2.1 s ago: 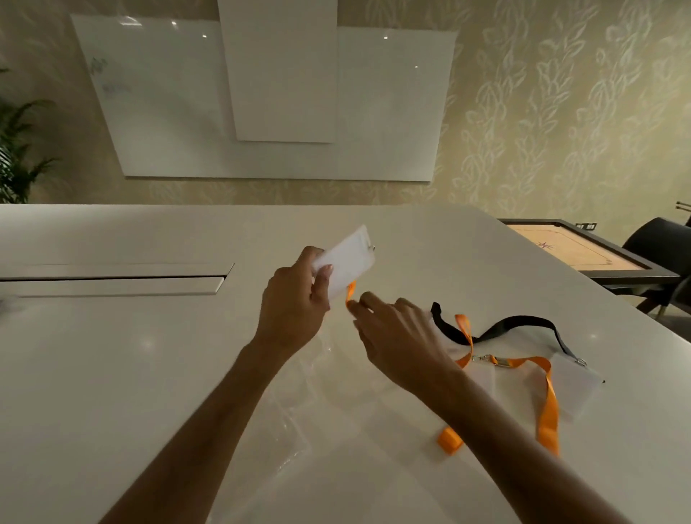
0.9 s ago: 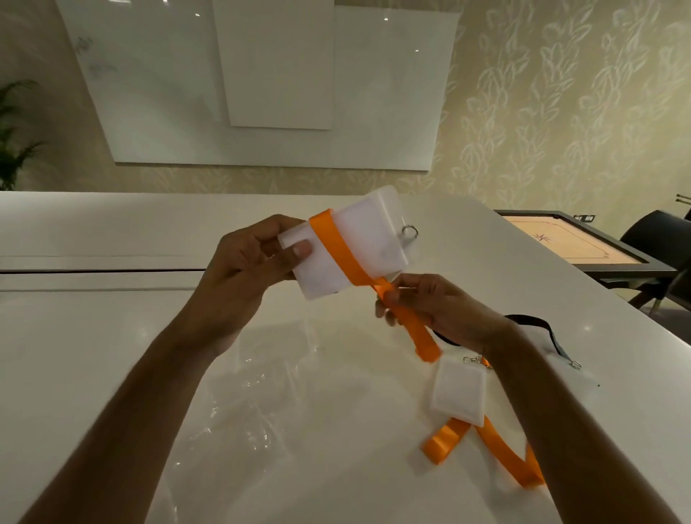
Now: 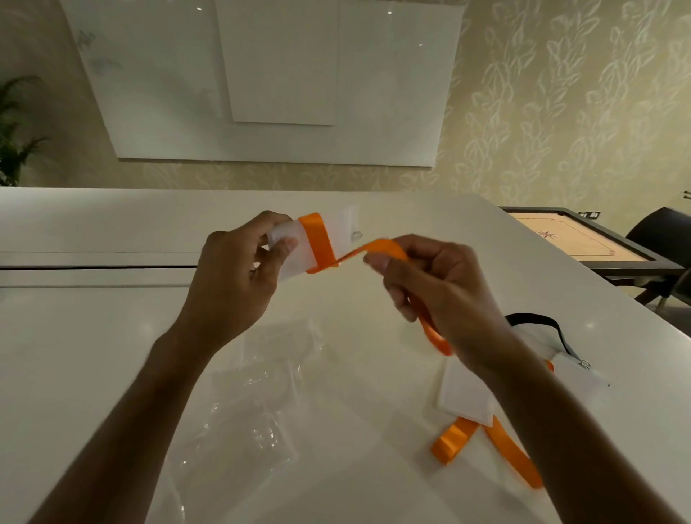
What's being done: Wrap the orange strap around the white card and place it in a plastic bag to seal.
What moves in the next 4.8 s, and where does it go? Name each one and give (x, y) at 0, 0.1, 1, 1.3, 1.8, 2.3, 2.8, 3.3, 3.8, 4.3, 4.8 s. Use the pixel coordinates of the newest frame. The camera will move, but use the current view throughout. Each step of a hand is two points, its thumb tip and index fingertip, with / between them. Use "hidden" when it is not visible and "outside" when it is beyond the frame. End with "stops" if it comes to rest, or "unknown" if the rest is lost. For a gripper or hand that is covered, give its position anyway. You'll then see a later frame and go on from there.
white card with orange strap: (317, 242) (335, 274) (330, 244) (308, 233) (337, 269) (339, 289) (354, 289) (355, 292) (359, 309) (354, 292) (355, 347)
left hand: (298, 238)/(295, 223) (319, 261)/(325, 245) (298, 234)/(307, 218) (280, 227)/(284, 213) (320, 265)/(320, 228) (326, 265)/(351, 265) (343, 277)/(368, 273) (350, 277)/(370, 252) (354, 293)/(363, 253) (328, 272)/(337, 271) (331, 324)/(342, 330)
right hand: (380, 255)/(371, 263) (405, 236)/(388, 230) (337, 304)/(313, 277) (342, 294)/(333, 280) (366, 289)/(346, 252) (373, 253)/(359, 255) (383, 261)/(377, 252) (381, 273)/(367, 267) (368, 281)/(374, 267) (370, 282)/(373, 242) (360, 394)/(365, 315)

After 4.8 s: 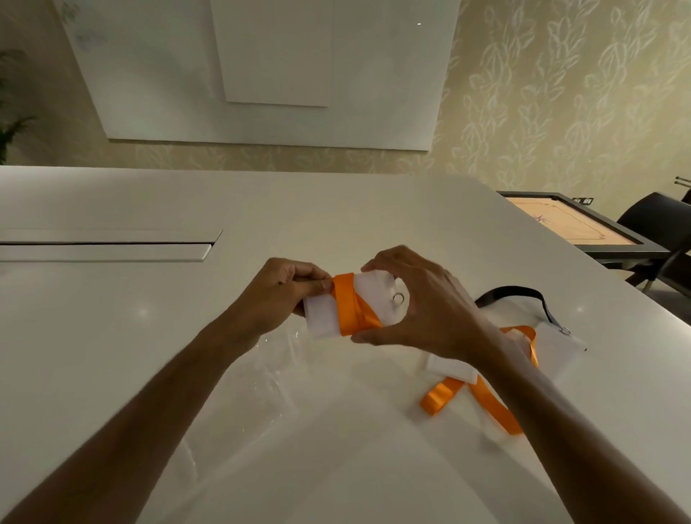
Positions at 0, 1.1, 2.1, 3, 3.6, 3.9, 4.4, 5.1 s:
white card with orange strap: (350, 304) (344, 428) (344, 428) (344, 428) (347, 423) (389, 355) (362, 374) (343, 385)
clear plastic bag: (266, 357) (284, 324) (289, 338) (277, 341) (290, 353) (285, 355) (309, 386) (319, 391)
left hand: (327, 288)/(337, 294) (294, 334)/(282, 350) (317, 377)/(291, 297) (302, 367)/(281, 299) (313, 385)/(293, 316) (313, 389)/(289, 315) (337, 422)/(319, 341) (346, 436)/(330, 353)
right hand: (354, 348)/(359, 278) (327, 335)/(335, 330) (307, 342)/(286, 333) (305, 324)/(305, 308) (350, 457)/(341, 379) (380, 390)/(388, 322) (355, 413)/(358, 333) (348, 383)/(367, 340)

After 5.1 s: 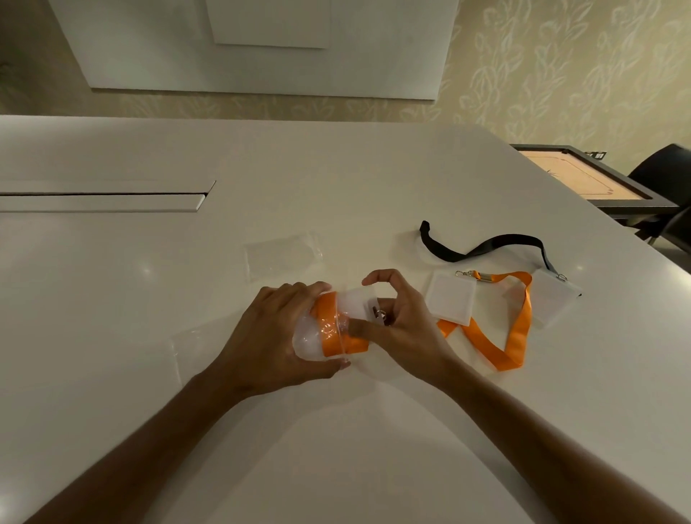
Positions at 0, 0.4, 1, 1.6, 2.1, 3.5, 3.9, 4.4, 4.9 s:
white card with orange strap: (337, 323) (327, 312) (313, 345) (305, 337) (301, 338) (313, 325) (316, 328) (329, 332) (325, 328)
clear plastic bag: (313, 328) (304, 323) (305, 347) (301, 341) (297, 341) (310, 332) (314, 333) (329, 336) (325, 333)
left hand: (341, 370)/(325, 295) (341, 346)/(314, 277) (358, 357)/(335, 286) (328, 309)/(321, 282) (313, 291)/(297, 300) (288, 273)/(294, 271) (289, 275)/(299, 273) (295, 285)/(299, 282) (289, 281)/(296, 275)
right hand: (343, 322)/(361, 282) (369, 292)/(367, 284) (337, 328)/(328, 328) (349, 328)/(336, 317) (335, 330)/(334, 327) (358, 297)/(361, 278) (359, 298)/(356, 298) (367, 292)/(361, 301) (366, 294)/(361, 301)

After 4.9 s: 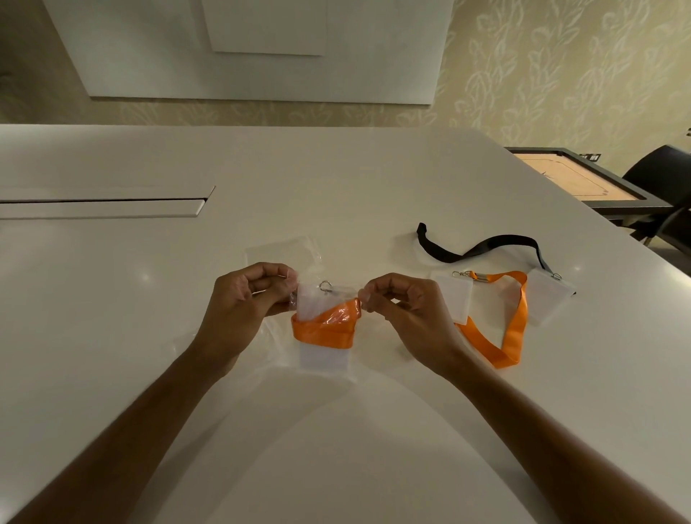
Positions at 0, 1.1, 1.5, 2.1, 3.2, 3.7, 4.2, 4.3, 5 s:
white card with orange strap: (325, 327) (326, 334) (328, 333) (323, 330) (221, 274) (84, 275) (8, 253) outside outside
clear plastic bag: (325, 333) (327, 336) (329, 335) (324, 331) (220, 278) (85, 277) (8, 256) outside outside
left hand: (289, 283)/(296, 276) (295, 291)/(302, 285) (292, 288)/(299, 284) (286, 283)/(295, 279) (141, 258)/(136, 258) outside outside outside outside
right hand: (365, 294)/(360, 301) (363, 291)/(358, 297) (362, 291)/(359, 299) (364, 292)/(359, 299) (230, 283)/(231, 246) (79, 276)/(87, 252) outside/(18, 237) outside/(9, 232) outside/(15, 255)

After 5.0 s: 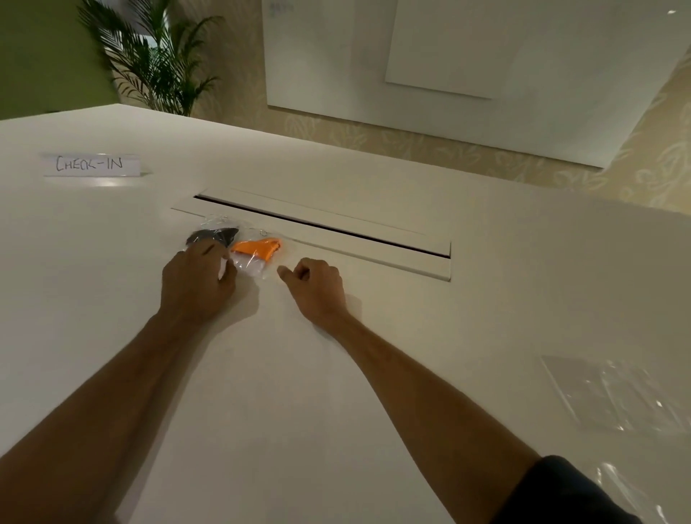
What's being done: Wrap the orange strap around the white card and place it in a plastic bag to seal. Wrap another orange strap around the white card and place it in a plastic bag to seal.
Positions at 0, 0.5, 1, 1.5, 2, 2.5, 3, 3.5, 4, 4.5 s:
left hand: (229, 266)/(225, 263) (387, 358)/(375, 349) (679, 512)/(654, 493) outside outside outside outside outside outside outside
right hand: (283, 271)/(298, 290) (426, 358)/(442, 382) outside outside outside outside outside outside outside outside

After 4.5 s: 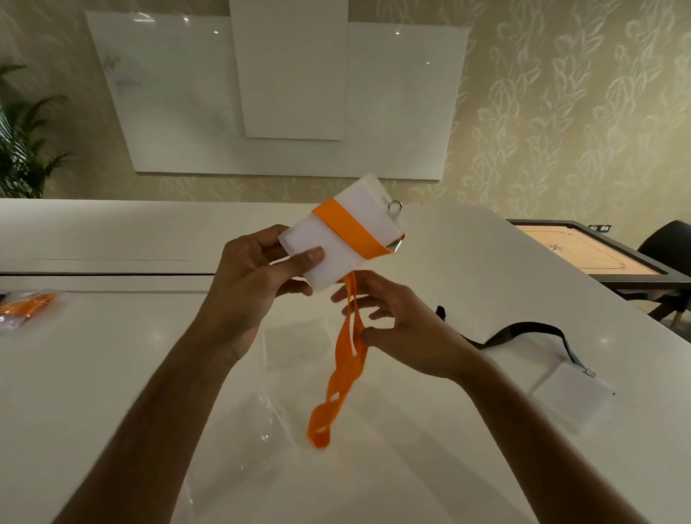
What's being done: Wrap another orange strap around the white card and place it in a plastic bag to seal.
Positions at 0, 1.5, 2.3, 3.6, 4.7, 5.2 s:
white card with orange strap: (341, 232) (382, 305) (342, 243) (330, 279) (348, 296) (348, 294)
left hand: (319, 252)/(318, 236) (346, 307)/(354, 290) (325, 263)/(318, 245) (335, 280)/(299, 248) (330, 270)/(350, 253) (343, 280)/(361, 257)
right hand: (361, 334)/(335, 285) (432, 238)/(377, 250) (318, 317)/(334, 265) (360, 290)/(342, 265) (386, 258)/(375, 273) (363, 282)/(352, 296)

